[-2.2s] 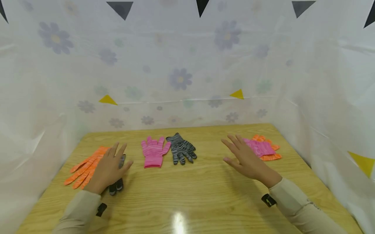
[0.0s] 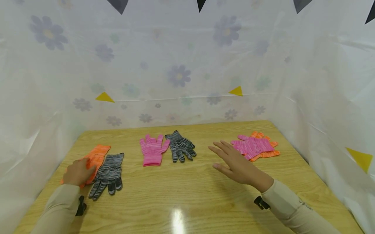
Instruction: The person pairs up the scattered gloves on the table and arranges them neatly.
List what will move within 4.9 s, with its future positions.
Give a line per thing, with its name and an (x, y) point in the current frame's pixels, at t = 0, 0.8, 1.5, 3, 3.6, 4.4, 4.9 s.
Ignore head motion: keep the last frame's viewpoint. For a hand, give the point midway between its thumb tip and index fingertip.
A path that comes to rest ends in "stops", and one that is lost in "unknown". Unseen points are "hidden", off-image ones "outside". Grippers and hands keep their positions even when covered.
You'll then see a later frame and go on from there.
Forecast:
orange knit glove: (94, 160) (96, 158) (92, 156) (107, 143) (130, 161) (150, 187) (157, 196)
left hand: (93, 163) (88, 164) (84, 158) (99, 143) (125, 155) (148, 179) (154, 188)

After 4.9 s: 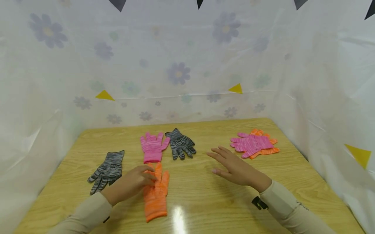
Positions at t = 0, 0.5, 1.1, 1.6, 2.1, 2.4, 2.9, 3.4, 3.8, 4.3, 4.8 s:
orange knit glove: (157, 192) (157, 185) (158, 184) (153, 184) stops
left hand: (154, 185) (163, 197) (162, 190) (160, 189) (158, 211) (160, 206) stops

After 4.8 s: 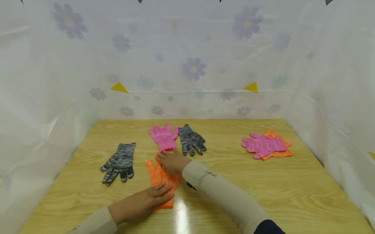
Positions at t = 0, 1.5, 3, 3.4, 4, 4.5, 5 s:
orange knit glove: (281, 151) (281, 151) (281, 151) (281, 151) (281, 151) (278, 149) (277, 145)
left hand: (169, 202) (167, 201) (171, 189) (169, 192) stops
right hand: (160, 164) (170, 170) (211, 153) (247, 144) unknown

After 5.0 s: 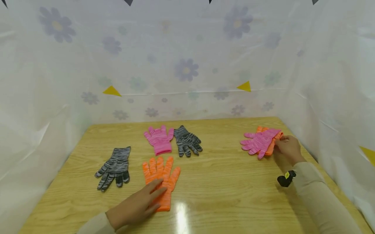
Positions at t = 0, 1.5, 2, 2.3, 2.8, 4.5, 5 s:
orange knit glove: (271, 143) (253, 135) (235, 147) (219, 159) (203, 178) (199, 179) (199, 178)
pink knit glove: (260, 142) (253, 136) stops
right hand: (278, 140) (262, 128) (237, 138) (226, 148) (217, 179) (192, 174) (197, 171)

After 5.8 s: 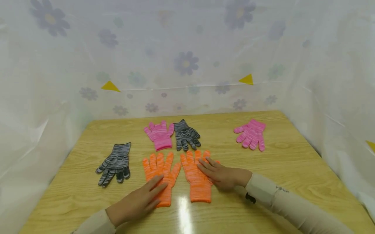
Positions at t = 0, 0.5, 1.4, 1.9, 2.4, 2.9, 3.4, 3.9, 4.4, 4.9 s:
right hand: (204, 172) (194, 172) (188, 169) (188, 170) (201, 170) (201, 172) (212, 173) (210, 175) (207, 177) (207, 195)

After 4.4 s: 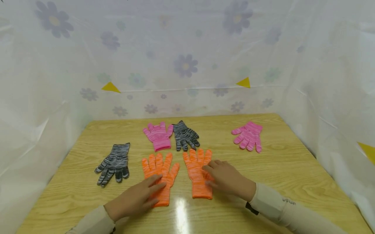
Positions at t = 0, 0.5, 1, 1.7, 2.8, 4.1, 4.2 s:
orange knit glove: (199, 172) (199, 171) (198, 171) (198, 171) (187, 145) (159, 173) (159, 173)
left hand: (164, 192) (162, 194) (159, 195) (159, 195) (159, 195) (152, 202) (151, 203)
right hand: (206, 177) (205, 195) (207, 191) (207, 192) (195, 140) (168, 191) (168, 192)

